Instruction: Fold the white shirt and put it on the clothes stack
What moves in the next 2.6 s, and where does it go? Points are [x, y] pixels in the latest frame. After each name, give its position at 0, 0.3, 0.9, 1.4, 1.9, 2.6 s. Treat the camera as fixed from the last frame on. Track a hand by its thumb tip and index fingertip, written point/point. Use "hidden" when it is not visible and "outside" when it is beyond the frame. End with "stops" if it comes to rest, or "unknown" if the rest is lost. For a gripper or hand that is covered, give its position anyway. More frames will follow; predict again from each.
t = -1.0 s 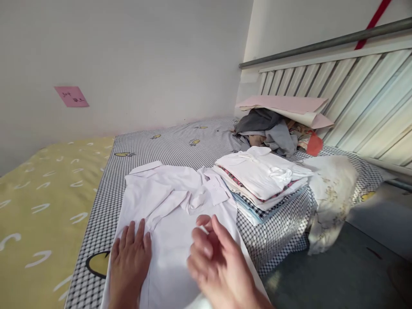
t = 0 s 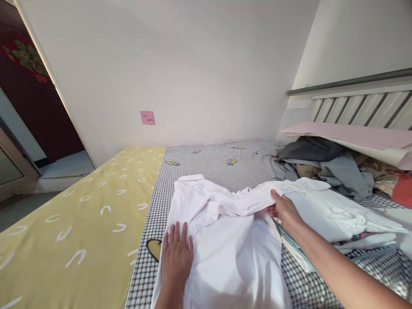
white shirt: [219, 245] [218, 245] [217, 247] [218, 247] [217, 255] [216, 265]

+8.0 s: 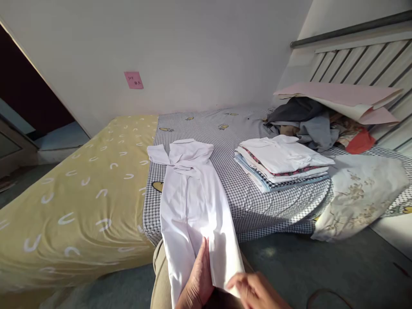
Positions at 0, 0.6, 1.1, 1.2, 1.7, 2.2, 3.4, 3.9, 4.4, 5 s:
left hand: [205, 236]/[219, 234] [220, 248]/[226, 245] [223, 250]/[228, 245] [222, 250]/[228, 248] [216, 243]/[232, 246] [214, 246]/[215, 256] [213, 244]/[217, 251] [212, 243]/[215, 245] [212, 245]/[216, 248] [217, 251]/[217, 261]
right hand: [229, 281]/[225, 291] [228, 236]/[227, 234] unknown

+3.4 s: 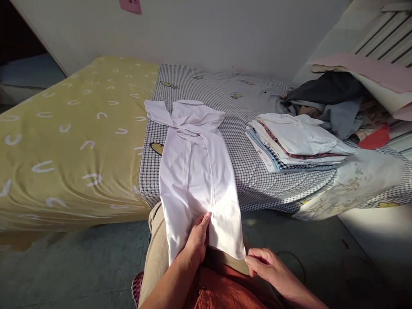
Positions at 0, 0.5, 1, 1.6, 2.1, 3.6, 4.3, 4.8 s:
white shirt: [196, 172] [197, 173] [197, 175] [197, 176] [199, 178] [197, 184] [192, 159] [194, 159]
left hand: [212, 212]/[213, 218] [210, 211]/[211, 212] [210, 212]/[212, 216] [215, 219]/[213, 226] [160, 255]/[170, 239] [161, 211]/[163, 209] [171, 157]/[166, 154] [174, 155]/[167, 152]
right hand: [243, 253]/[253, 273] [235, 255]/[239, 255] [245, 253]/[259, 270] [252, 237]/[250, 258] [248, 223]/[243, 207] [242, 216]/[236, 214] [225, 157]/[223, 158] [225, 156]/[221, 162]

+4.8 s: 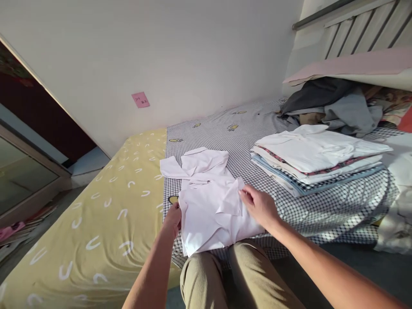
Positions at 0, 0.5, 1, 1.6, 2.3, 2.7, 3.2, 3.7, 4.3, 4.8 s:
left hand: [192, 204]/[186, 201] [192, 204]/[186, 202] [159, 216]/[159, 216] [187, 244]/[195, 252] [192, 220]/[184, 235] [216, 198]/[219, 195] [217, 205]/[216, 192] [215, 196]/[212, 186] stops
right hand: [238, 194]/[237, 201] [219, 201]/[211, 190] [217, 201]/[213, 192] [218, 201]/[213, 193] [218, 200]/[213, 192] [221, 201]/[214, 195] [220, 201]/[214, 193] [225, 193]/[218, 188] [228, 180]/[231, 182] [240, 170]/[235, 162]

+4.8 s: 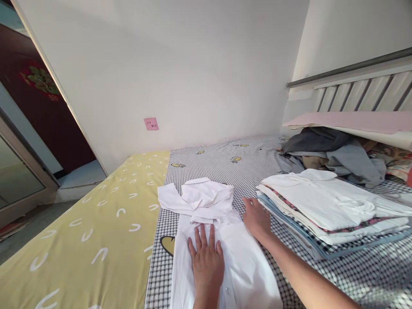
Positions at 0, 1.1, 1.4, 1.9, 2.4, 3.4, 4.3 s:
white shirt: [214, 240] [210, 228] [212, 232] [212, 232] [212, 232] [210, 227] [214, 225]
left hand: [215, 242]/[211, 226] [215, 245]/[211, 229] [215, 244]/[211, 229] [220, 243]/[214, 229] [180, 216]/[185, 216] [143, 189]/[136, 188] [205, 181]/[200, 180]
right hand: [247, 211]/[241, 200] [234, 184]/[231, 188] [241, 182]/[239, 179] [211, 230]/[208, 219] [210, 233]/[209, 220] [209, 232]/[208, 219] [210, 231]/[210, 217]

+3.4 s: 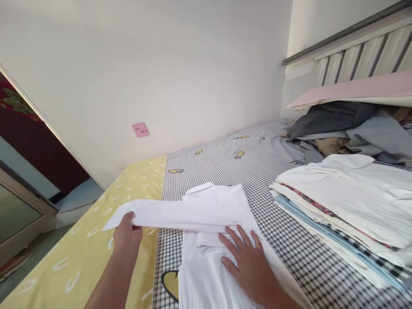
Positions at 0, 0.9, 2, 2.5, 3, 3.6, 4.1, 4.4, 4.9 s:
white shirt: [222, 245] [226, 250] [229, 263] stops
left hand: [134, 212]/[126, 213] [207, 193]/[201, 191] [199, 252]/[202, 231] [222, 240]/[220, 223] [222, 242]/[214, 225] [223, 242]/[213, 226] [193, 248]/[199, 235] outside/[160, 301] outside
right hand: [222, 256]/[219, 236] [223, 255]/[220, 233] [223, 254]/[221, 234] [231, 252]/[221, 234] [230, 251]/[221, 236] [229, 251]/[222, 237] [229, 251]/[223, 234] [260, 235]/[246, 215] outside

